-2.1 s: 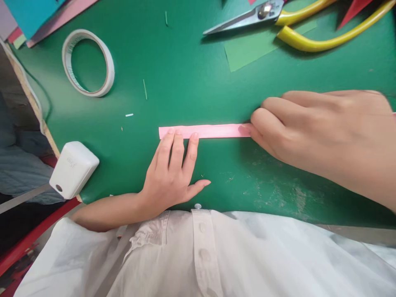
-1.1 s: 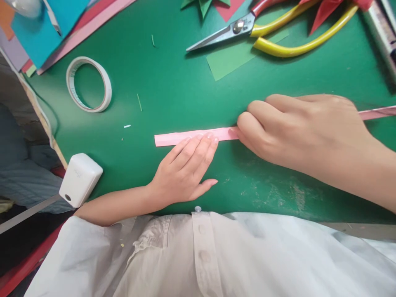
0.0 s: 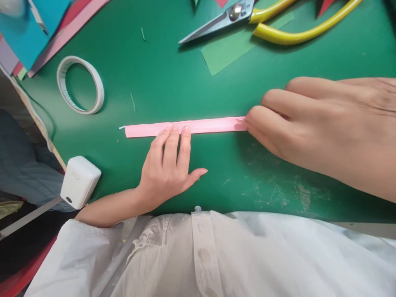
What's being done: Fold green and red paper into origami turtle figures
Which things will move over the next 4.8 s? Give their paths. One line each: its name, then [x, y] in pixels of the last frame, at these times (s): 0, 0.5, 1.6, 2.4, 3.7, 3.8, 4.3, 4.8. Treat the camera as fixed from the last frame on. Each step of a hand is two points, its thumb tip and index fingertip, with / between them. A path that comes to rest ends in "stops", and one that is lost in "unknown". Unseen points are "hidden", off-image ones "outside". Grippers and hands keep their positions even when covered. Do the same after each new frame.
pink paper strip: [207, 126] [207, 126] [207, 124] [199, 125] [211, 126] [214, 126] [223, 128] [242, 118]
left hand: [212, 174]/[188, 127] [212, 174]/[196, 127] [220, 190]/[202, 128] [217, 184]/[201, 127] [250, 144]/[251, 126] [254, 137]/[246, 129] [302, 126]/[279, 113] [335, 105]/[292, 89]
right hand: [260, 110]/[283, 130] [246, 123]/[277, 123] [278, 119]/[294, 118] [279, 117]/[280, 123] [358, 104]/[312, 113] [353, 104]/[310, 113] [344, 105]/[313, 117] [370, 94]/[308, 105]

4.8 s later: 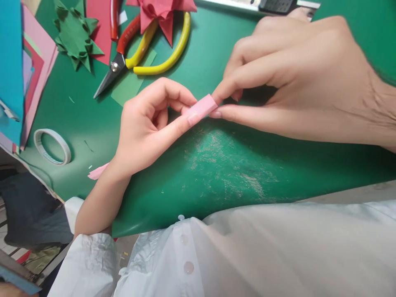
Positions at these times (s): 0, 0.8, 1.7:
pink paper strip: [152, 139] [155, 140] [161, 141]
left hand: [202, 111]/[191, 98] [199, 109]/[193, 107] [205, 112]/[205, 116]
right hand: [217, 97]/[211, 106] [227, 86]/[212, 101] [229, 107]/[218, 100]

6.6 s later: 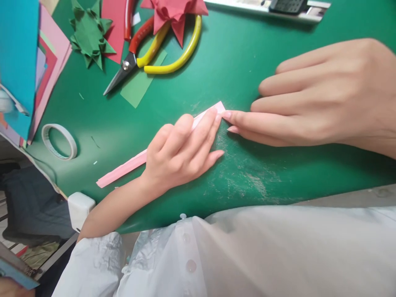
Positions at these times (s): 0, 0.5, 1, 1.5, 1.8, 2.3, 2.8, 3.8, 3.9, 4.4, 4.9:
pink paper strip: [158, 148] [158, 149] [159, 149] [160, 149] [159, 150] [151, 154] [149, 152] [136, 144] [136, 144] [151, 143] [157, 137]
left hand: [225, 152]/[223, 120] [195, 177]/[194, 134] [158, 188]/[149, 157] [138, 197]/[118, 176] [134, 196]/[107, 182] [143, 173]/[144, 167] [162, 148]/[164, 147] [144, 135]/[148, 143] [144, 135]/[148, 141] [153, 143]/[158, 149] [132, 150]/[135, 158]
right hand: [224, 132]/[244, 120] [223, 136]/[238, 121] [228, 129]/[237, 118] [232, 125]/[240, 118] [232, 125]/[244, 115] [196, 140]/[192, 140] [177, 145]/[177, 141] [215, 86]/[228, 89] [215, 88]/[231, 87] [191, 117]/[198, 129] [198, 112]/[220, 117]

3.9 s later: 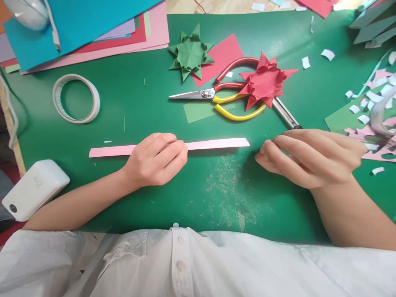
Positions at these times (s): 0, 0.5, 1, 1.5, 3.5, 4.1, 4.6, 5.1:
pink paper strip: [170, 148] [185, 155] [192, 153] [186, 149] [167, 134] [167, 139] stops
silver and black utility knife: [287, 116] [287, 116] [287, 116] [287, 116] outside [282, 141] [285, 139] [280, 146]
left hand: [182, 145]/[182, 152] [191, 157]/[190, 163] [160, 150]/[159, 158] [120, 143]/[122, 145] [182, 140]/[185, 142] [192, 155]/[185, 148] [184, 147]/[185, 149] [183, 145]/[185, 150]
right hand: [254, 147]/[266, 154] [232, 156]/[231, 166] [235, 154]/[247, 166] [234, 152]/[245, 166] [366, 95]/[351, 95] [281, 141]/[282, 153] [283, 138]/[308, 155] [267, 147]/[303, 151]

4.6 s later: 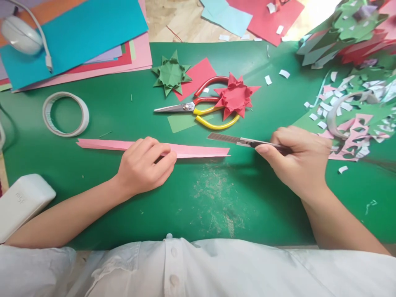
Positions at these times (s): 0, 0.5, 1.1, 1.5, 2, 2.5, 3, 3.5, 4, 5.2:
pink paper strip: [154, 149] [155, 150] [155, 160] [158, 164] [164, 169] [166, 170] [167, 170] [167, 170] [170, 168] [172, 168]
left hand: [170, 155]/[172, 157] [170, 153]/[171, 158] [168, 155]/[177, 157] [175, 162]/[180, 159] [187, 170]/[192, 168] [198, 195]/[214, 156] [199, 195]/[214, 155] [201, 192]/[216, 155] [206, 192]/[221, 153] [205, 194]/[221, 155]
right hand: [254, 144]/[279, 157] [246, 152]/[277, 154] [249, 156]/[262, 150] [250, 148]/[244, 145] [253, 145]/[244, 142] [239, 149]/[235, 141] [240, 147]/[237, 142] [241, 144]/[235, 140] [240, 148]/[244, 135] [244, 150]/[244, 140]

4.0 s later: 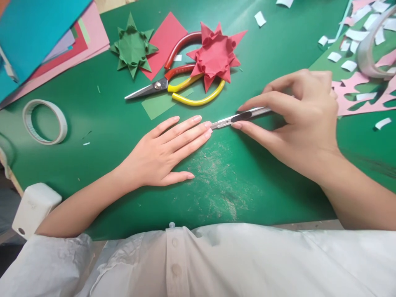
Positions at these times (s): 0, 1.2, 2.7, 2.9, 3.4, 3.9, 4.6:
pink paper strip: [155, 158] [158, 158] [159, 159] [159, 159] [160, 159] [161, 157] [166, 160]
silver and black utility knife: [243, 116] [251, 118] [250, 122] [250, 122] [249, 123] [249, 121] [249, 119]
left hand: [198, 178]/[210, 133] [197, 180]/[211, 134] [199, 178]/[203, 142] [199, 178]/[204, 141] [199, 177]/[210, 138] [176, 155]/[201, 138] [179, 153]/[210, 138]
right hand: [233, 123]/[236, 106] [238, 123]/[238, 111] [237, 127]/[240, 113] [236, 130]/[238, 114] [237, 132]/[237, 116] [234, 128]/[239, 113] [232, 126]/[238, 110]

